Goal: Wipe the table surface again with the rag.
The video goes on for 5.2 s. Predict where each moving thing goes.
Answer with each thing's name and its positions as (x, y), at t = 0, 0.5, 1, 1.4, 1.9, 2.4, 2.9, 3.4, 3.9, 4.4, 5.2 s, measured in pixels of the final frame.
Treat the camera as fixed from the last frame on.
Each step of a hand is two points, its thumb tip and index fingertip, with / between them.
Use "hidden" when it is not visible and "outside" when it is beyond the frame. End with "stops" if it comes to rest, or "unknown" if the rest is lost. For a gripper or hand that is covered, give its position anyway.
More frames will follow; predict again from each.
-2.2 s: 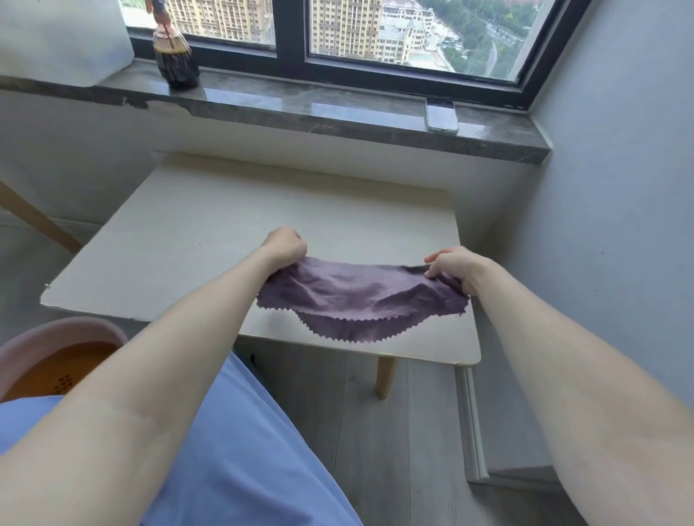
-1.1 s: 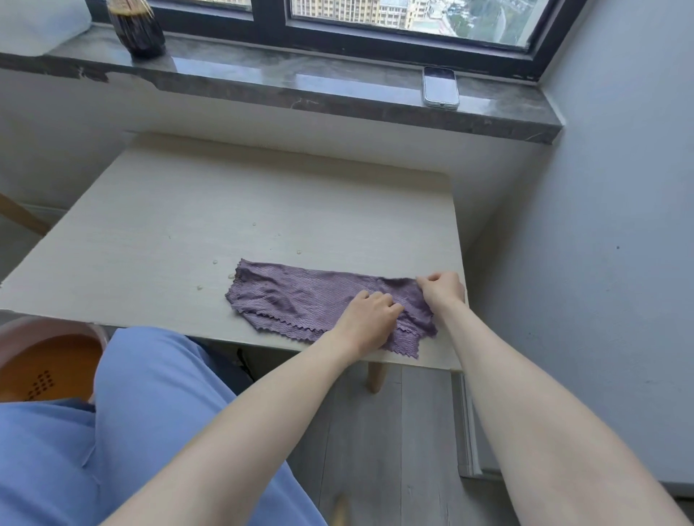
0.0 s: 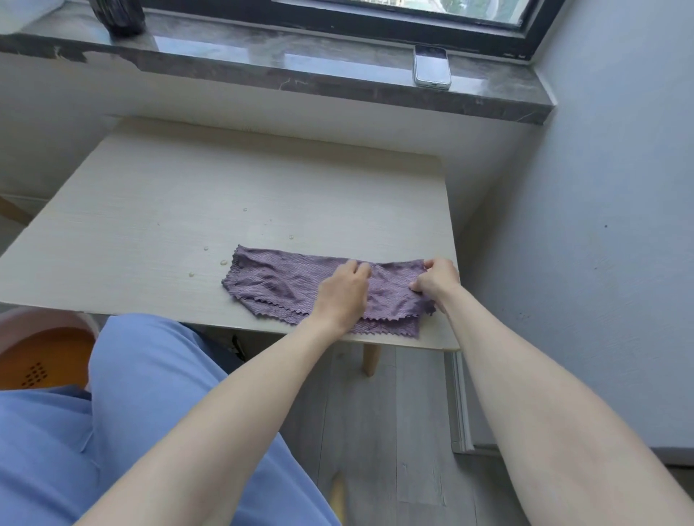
purple cloth rag: (325, 289) (304, 292) (285, 287) (283, 282) (294, 260) (297, 263) (294, 269) (289, 258) (287, 258) (279, 250) (309, 279)
left hand: (364, 283)/(366, 274) (310, 218)/(340, 251) (254, 254)/(258, 249) (255, 262)/(270, 224) (287, 250)/(288, 246) (290, 221)/(289, 226) (271, 250)/(246, 219) (265, 253)/(262, 249) (261, 245)/(258, 236) (270, 254)/(281, 244) (310, 279)/(322, 264)
right hand: (414, 286)/(425, 273) (313, 258)/(314, 243) (325, 269)/(336, 271) (303, 255)/(306, 252) (317, 223)/(317, 228) (374, 218)/(305, 238) (322, 258)/(344, 236) (305, 251)/(314, 243) (290, 238)/(308, 242) (316, 213)/(307, 252) (347, 318)/(392, 282)

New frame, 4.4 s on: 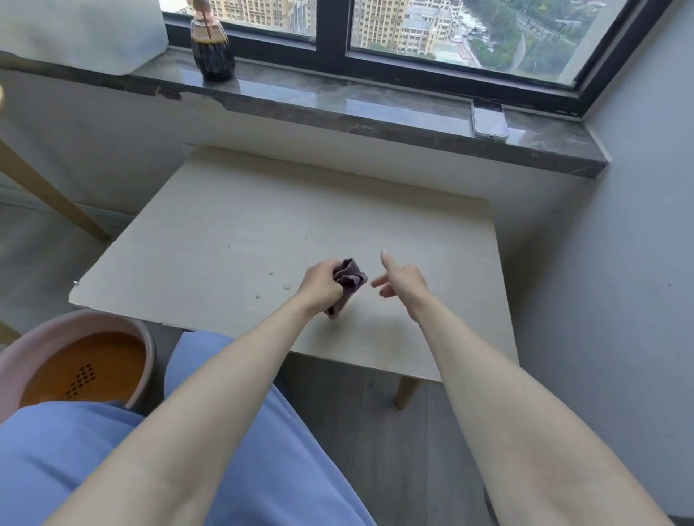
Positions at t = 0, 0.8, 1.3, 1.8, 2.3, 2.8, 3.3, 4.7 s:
purple cloth rag: (347, 282) (368, 311) (387, 320) (420, 352) (426, 329) (455, 369) (480, 378) (503, 362)
left hand: (338, 285)/(350, 277) (371, 312)/(381, 298) (388, 330)/(413, 317) (406, 359)/(442, 348) (415, 339)/(447, 316) (435, 376)/(479, 364) (457, 377)/(504, 375) (518, 385)/(529, 368)
right hand: (385, 251)/(371, 285) (402, 352)/(446, 321) (400, 352)/(446, 320) (473, 342)/(523, 339) (459, 351)/(515, 342) (510, 356)/(525, 344) (523, 349)/(512, 355) (550, 351)/(516, 358)

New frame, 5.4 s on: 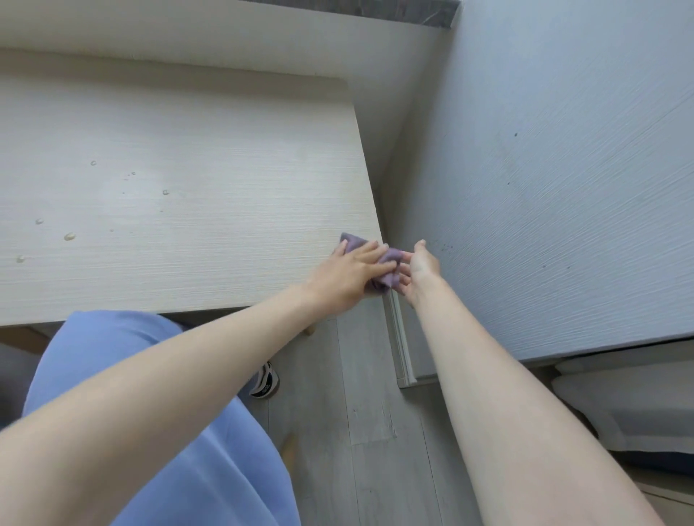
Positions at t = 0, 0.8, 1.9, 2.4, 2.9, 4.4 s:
purple cloth rag: (371, 260) (363, 269) (346, 219) (345, 204) (347, 215) (340, 180)
left hand: (380, 283)/(393, 268) (356, 273)/(387, 257) (330, 218)/(366, 207) (340, 209)/(370, 193) (324, 219)/(365, 211) (316, 179)/(356, 167)
right hand: (418, 242)/(390, 256) (407, 254)/(384, 269) (395, 213)/(378, 245) (378, 229)/(376, 245) (382, 232)/(377, 254) (380, 192)/(374, 213)

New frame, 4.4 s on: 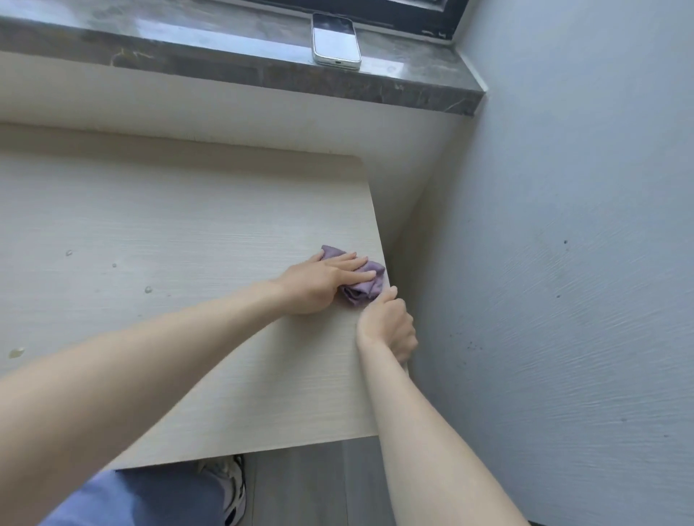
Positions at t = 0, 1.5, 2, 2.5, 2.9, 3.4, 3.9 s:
purple cloth rag: (354, 273) hidden (351, 218) (342, 218) (338, 215) (351, 210) (338, 193)

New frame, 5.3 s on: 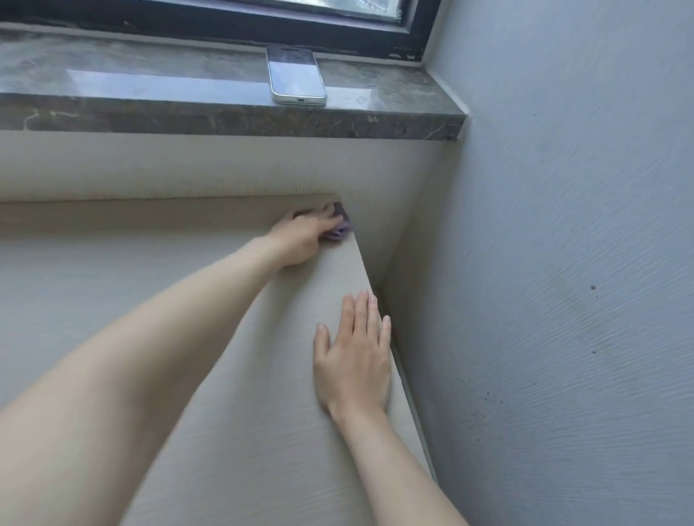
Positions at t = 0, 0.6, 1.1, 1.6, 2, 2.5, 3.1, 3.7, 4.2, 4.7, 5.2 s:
purple cloth rag: (325, 222) (326, 221) (312, 214) (287, 221) (268, 208) (274, 217) (263, 214) (269, 226) (276, 232) (298, 268) (296, 265)
left hand: (311, 228)/(340, 210) (309, 229)/(340, 208) (312, 224)/(333, 200) (280, 228)/(299, 213) (286, 219)/(282, 204) (265, 227)/(292, 203) (268, 224)/(284, 199) (262, 239)/(285, 218) (276, 244)/(294, 217) (291, 279)/(313, 253) (287, 275)/(311, 253)

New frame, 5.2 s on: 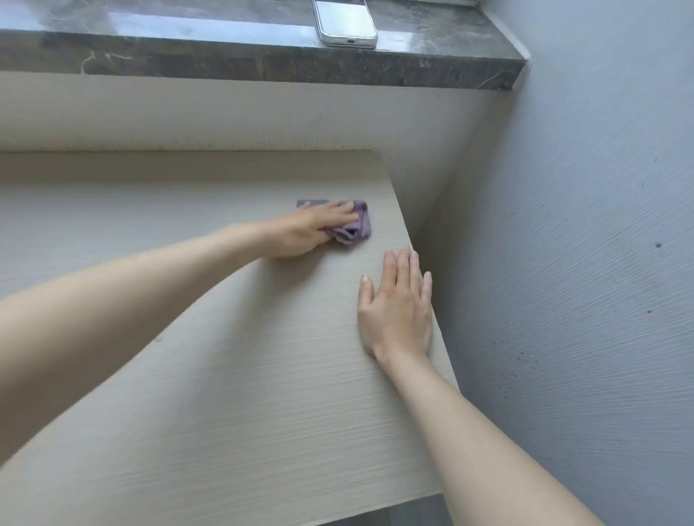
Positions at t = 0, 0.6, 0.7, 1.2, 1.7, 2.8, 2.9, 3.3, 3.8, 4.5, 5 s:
purple cloth rag: (337, 220) (335, 222) (337, 238) (321, 229) (330, 243) (317, 271) (328, 292) (321, 285) (342, 325) (338, 301) (387, 326)
left hand: (328, 230)/(352, 209) (340, 238)/(357, 210) (327, 247)/(353, 223) (302, 240)/(338, 218) (307, 261)/(349, 231) (291, 284)/(336, 253) (308, 311)/(357, 279) (300, 303)/(345, 273) (322, 342)/(367, 310) (328, 321)/(362, 283) (374, 341)/(415, 312)
right hand: (371, 274)/(395, 245) (369, 275)/(396, 245) (370, 275)/(397, 245) (370, 276)/(395, 247) (371, 276)/(396, 247) (379, 268)/(394, 249) (379, 269)/(393, 250) (378, 268)/(392, 252) (409, 360)/(438, 330) (410, 372)/(451, 349) (414, 371)/(448, 349)

